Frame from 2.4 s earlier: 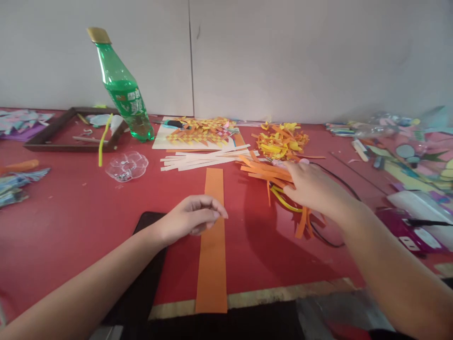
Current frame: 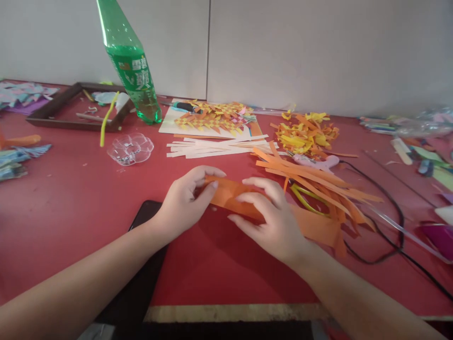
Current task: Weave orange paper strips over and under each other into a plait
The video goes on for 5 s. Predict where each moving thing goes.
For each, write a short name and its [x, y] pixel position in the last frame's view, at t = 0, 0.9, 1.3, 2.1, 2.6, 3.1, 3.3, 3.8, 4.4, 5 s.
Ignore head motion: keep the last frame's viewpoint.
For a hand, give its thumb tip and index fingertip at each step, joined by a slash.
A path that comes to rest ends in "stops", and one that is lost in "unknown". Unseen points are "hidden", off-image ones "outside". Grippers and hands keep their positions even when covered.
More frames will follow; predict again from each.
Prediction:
wide orange paper strip: [273, 210] [272, 207] [271, 202] [251, 198] [237, 185] [228, 198] [226, 204] stops
left hand: [217, 186]/[224, 179] [216, 180]/[221, 176] [216, 178]/[218, 174] [247, 236]/[245, 221] [247, 217]/[246, 207] [245, 228]/[245, 231] [243, 232]/[244, 231] stops
right hand: [234, 213]/[237, 204] [238, 212]/[242, 201] [247, 207]/[244, 207] [251, 206]/[250, 220] [245, 219]/[248, 225] [244, 226]/[251, 236] [247, 228]/[252, 241] [246, 230]/[251, 240] [252, 236]/[261, 243] [247, 225]/[251, 237]

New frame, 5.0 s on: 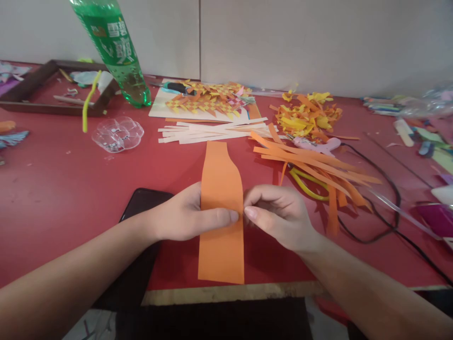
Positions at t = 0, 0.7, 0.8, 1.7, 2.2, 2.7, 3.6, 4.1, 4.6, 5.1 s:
wide orange paper strip: [222, 189] [219, 189] [218, 191] [223, 192] [247, 195] [283, 184] [285, 190] [277, 162] [303, 155] [331, 168]
left hand: [241, 216]/[241, 214] [239, 216]/[232, 216] [236, 217]/[233, 215] [243, 212]/[239, 209] [208, 145]/[218, 163] [221, 178]/[216, 177] [231, 184]/[228, 171] [223, 183]/[220, 187] [235, 191]/[225, 173] [238, 188]/[228, 183]
right hand: [244, 208]/[248, 221] [243, 218]/[249, 226] [246, 214]/[251, 225] [282, 149]/[281, 143] [254, 185]/[261, 196] unknown

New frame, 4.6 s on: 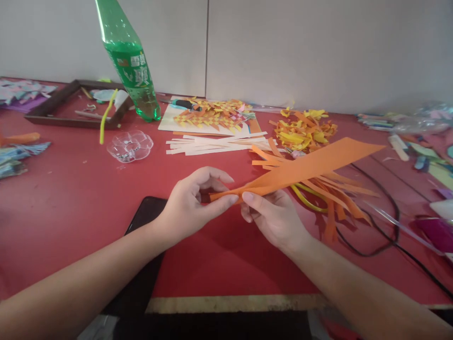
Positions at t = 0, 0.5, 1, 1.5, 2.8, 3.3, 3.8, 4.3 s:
wide orange paper strip: [297, 170] [322, 183] [324, 183] [323, 180] [327, 177] [325, 164] [293, 159] [310, 145]
left hand: [238, 202]/[228, 184] [240, 199]/[231, 194] [240, 197]/[239, 197] [239, 195]/[236, 197] [232, 199]/[222, 188] [242, 210]/[240, 201] [239, 203]/[235, 202] [239, 200]/[230, 203]
right hand: [242, 193]/[247, 196] [242, 197]/[244, 197] [244, 191]/[247, 196] [245, 191]/[247, 195] [246, 187]/[253, 202] [237, 200]/[242, 209] [241, 197]/[240, 201] [245, 193]/[248, 198]

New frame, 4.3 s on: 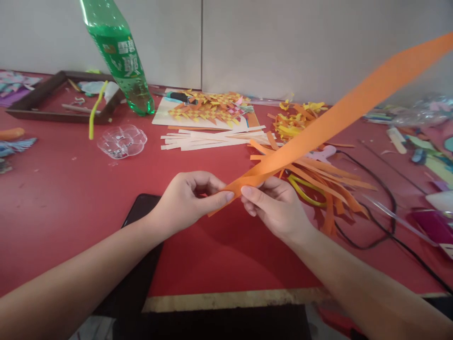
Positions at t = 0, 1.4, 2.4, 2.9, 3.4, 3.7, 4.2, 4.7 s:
wide orange paper strip: [311, 137] [258, 156] [259, 163] [249, 183] [241, 197] [239, 203] [225, 217] [221, 229]
left hand: [236, 195]/[228, 199] [237, 204]/[225, 216] [237, 205]/[226, 218] [236, 207]/[218, 219] [236, 206]/[210, 217] [237, 208]/[210, 219] [238, 200]/[220, 220] [240, 204]/[224, 222]
right hand: [243, 189]/[246, 193] [239, 195]/[246, 201] [241, 197]/[248, 203] [245, 192]/[253, 197] [243, 194]/[247, 199] [243, 192]/[251, 198] [239, 198]/[249, 203] [242, 196]/[252, 201]

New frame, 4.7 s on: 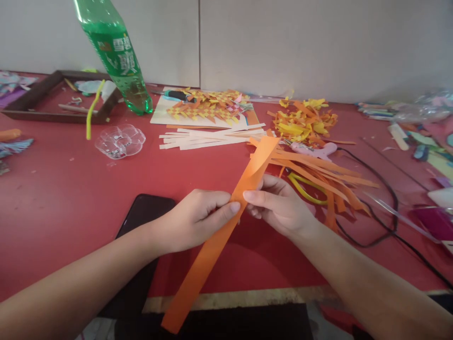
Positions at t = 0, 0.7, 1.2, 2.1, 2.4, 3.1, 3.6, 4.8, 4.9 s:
wide orange paper strip: [222, 230] [210, 245] [201, 252] [243, 210] [254, 225] [272, 261] [276, 266] [270, 266] [270, 266]
left hand: [240, 204]/[224, 222] [240, 201]/[235, 221] [238, 201]/[228, 225] [234, 187]/[229, 185] [214, 161]/[207, 170] [241, 209]/[229, 203] stops
right hand: [242, 195]/[253, 200] [240, 195]/[251, 200] [251, 179]/[267, 190] [238, 190]/[240, 194] [236, 204]/[254, 211] [235, 195]/[237, 197] [236, 200]/[239, 204] [238, 194]/[243, 198] [239, 194]/[242, 197]

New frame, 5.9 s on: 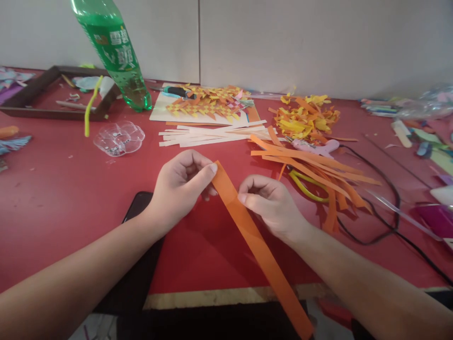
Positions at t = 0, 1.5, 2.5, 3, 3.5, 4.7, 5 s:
wide orange paper strip: [258, 244] [230, 191] [191, 152] [185, 152] [264, 219] [272, 266] [272, 267]
left hand: [215, 166]/[209, 173] [241, 198]/[233, 196] [201, 148]/[196, 150] [191, 143]/[184, 154] [248, 199]/[238, 202] [239, 204]/[234, 202] [237, 203]/[233, 202]
right hand: [238, 196]/[243, 200] [239, 193]/[245, 196] [239, 197]/[244, 199] [259, 186]/[265, 190] [242, 183]/[249, 195] [237, 192]/[240, 196] [237, 193]/[239, 196]

